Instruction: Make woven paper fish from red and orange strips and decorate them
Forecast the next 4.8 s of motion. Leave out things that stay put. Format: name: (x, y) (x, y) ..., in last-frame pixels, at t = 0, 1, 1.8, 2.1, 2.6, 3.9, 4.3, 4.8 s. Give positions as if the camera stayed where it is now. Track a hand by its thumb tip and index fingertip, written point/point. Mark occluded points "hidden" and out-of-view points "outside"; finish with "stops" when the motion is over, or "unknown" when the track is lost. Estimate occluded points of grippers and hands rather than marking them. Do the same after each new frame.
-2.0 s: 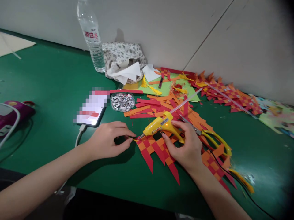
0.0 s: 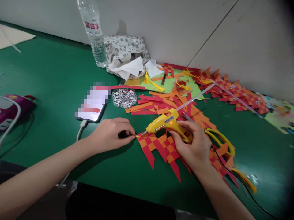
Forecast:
right hand: (174, 129)/(180, 121) (174, 130)/(181, 122) (169, 131)/(179, 122) stops

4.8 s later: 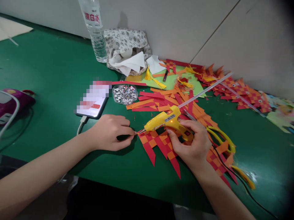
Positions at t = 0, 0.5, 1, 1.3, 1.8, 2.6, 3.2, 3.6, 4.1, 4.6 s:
yellow hot glue gun: (168, 118) (167, 118) (167, 118) (167, 119) (168, 118) (167, 118) (172, 118) (174, 112) (176, 112) (180, 116)
chain of woven red and orange paper fish: (172, 151) (172, 151) (173, 151) (173, 151) (173, 151) (173, 151) (173, 150) (174, 149) (177, 147) (177, 147)
left hand: (133, 135)/(133, 136) (132, 134)/(134, 135) (133, 135)/(135, 135) (132, 135)/(134, 135) (132, 134)/(134, 136) (132, 135)/(134, 136) (132, 135)/(135, 135) (132, 132)/(136, 130) (128, 131)/(130, 129) (124, 128)/(125, 128)
right hand: (170, 129)/(180, 121) (171, 129)/(180, 121) (170, 128)/(180, 120) (170, 129)/(180, 121) (171, 129)/(181, 120) (170, 129)/(179, 123) (172, 129)/(185, 121) (172, 123)/(186, 114) (175, 119)/(185, 112) (198, 122)/(200, 118)

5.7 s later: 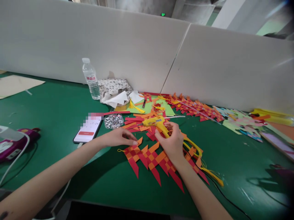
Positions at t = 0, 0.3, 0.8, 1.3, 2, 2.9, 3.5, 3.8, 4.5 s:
yellow hot glue gun: (158, 122) (170, 117) (166, 122) stops
chain of woven red and orange paper fish: (163, 161) (163, 161) (163, 161) (161, 163) (158, 155) (157, 155) (157, 162) (157, 155) (154, 155)
left hand: (138, 143)/(137, 143) (129, 139)/(126, 140) (129, 136)/(126, 142) (125, 136)/(124, 141) (130, 149)/(125, 147) (131, 146)/(125, 147) (131, 146)/(124, 147) (131, 146)/(125, 147) (131, 144)/(127, 146)
right hand: (159, 129)/(166, 123) (169, 123)/(177, 118) (156, 127)/(155, 127) (130, 147)/(130, 146) (132, 131)/(133, 133) (146, 135)/(145, 134) (136, 146)/(148, 163) (149, 124)/(146, 125) (143, 142)/(147, 142)

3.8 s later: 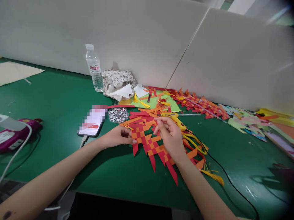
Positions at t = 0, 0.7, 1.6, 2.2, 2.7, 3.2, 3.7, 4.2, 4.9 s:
chain of woven red and orange paper fish: (161, 151) (157, 150) (153, 148) (159, 150) (159, 151) (159, 151) (160, 151) (160, 152) (160, 146)
left hand: (138, 141)/(131, 142) (138, 139)/(134, 141) (138, 139)/(133, 141) (138, 139)/(132, 141) (140, 138)/(139, 137) (138, 135)/(139, 132) (138, 136)/(139, 133) (138, 137)/(139, 135) (138, 131)/(139, 130)
right hand: (159, 120)/(155, 120) (150, 137)/(154, 137) (149, 138)/(150, 133) (169, 118)/(175, 137) (143, 136)/(148, 131) (144, 133)/(147, 130) (146, 135)/(147, 131) (147, 139)/(149, 126) (160, 126)/(158, 124)

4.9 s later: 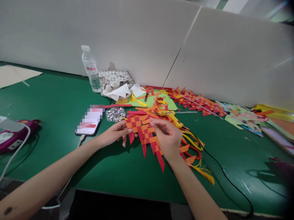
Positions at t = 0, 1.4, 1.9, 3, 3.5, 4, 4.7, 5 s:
chain of woven red and orange paper fish: (155, 142) (157, 140) (157, 139) (153, 137) (152, 137) (154, 134) (151, 110) (159, 107)
left hand: (135, 129)/(135, 128) (135, 128)/(130, 130) (134, 127)/(129, 129) (130, 123)/(128, 124) (130, 123)/(125, 126) (131, 124)/(126, 127) (133, 139)/(135, 113) (131, 135)/(134, 117)
right hand: (155, 123)/(153, 121) (133, 147)/(133, 133) (127, 153)/(127, 143) (124, 145)/(121, 142) (121, 152)/(120, 155) (133, 151)/(136, 148) (164, 98)/(159, 95) (187, 83)/(180, 79)

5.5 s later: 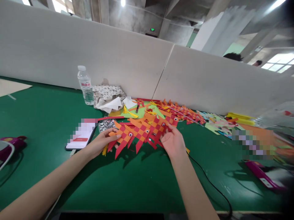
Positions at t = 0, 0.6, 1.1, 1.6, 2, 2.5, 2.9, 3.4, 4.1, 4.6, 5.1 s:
yellow hot glue gun: (160, 126) (160, 126) (160, 126) (160, 126) (160, 126) (160, 126) (160, 126) (160, 126) (160, 126) (161, 124) (173, 122)
chain of woven red and orange paper fish: (145, 131) (161, 132) (180, 107) (173, 106) stops
bunch of loose red and orange paper strips: (136, 123) (136, 123) (136, 123) (136, 123) (136, 123) (136, 123) (136, 123) (130, 129) (131, 128) (132, 131) (135, 129)
left hand: (122, 135)/(119, 133) (140, 135)/(139, 127) (165, 103)/(161, 100) (144, 97)/(142, 96) (142, 128)/(150, 118) (122, 139)/(123, 140) (119, 168)/(127, 163) (129, 128)/(128, 129) (137, 120)/(135, 118) (139, 141)/(140, 136) (168, 139)/(166, 130)
right hand: (168, 124)/(167, 121) (184, 133)/(184, 128) (199, 107)/(198, 105) (188, 105)/(189, 104) (150, 110)/(144, 114) (134, 147)/(137, 143) (139, 136)/(140, 139) (142, 135)/(138, 135) (171, 124)/(170, 122) (165, 129)/(166, 124) (177, 127)/(178, 124)

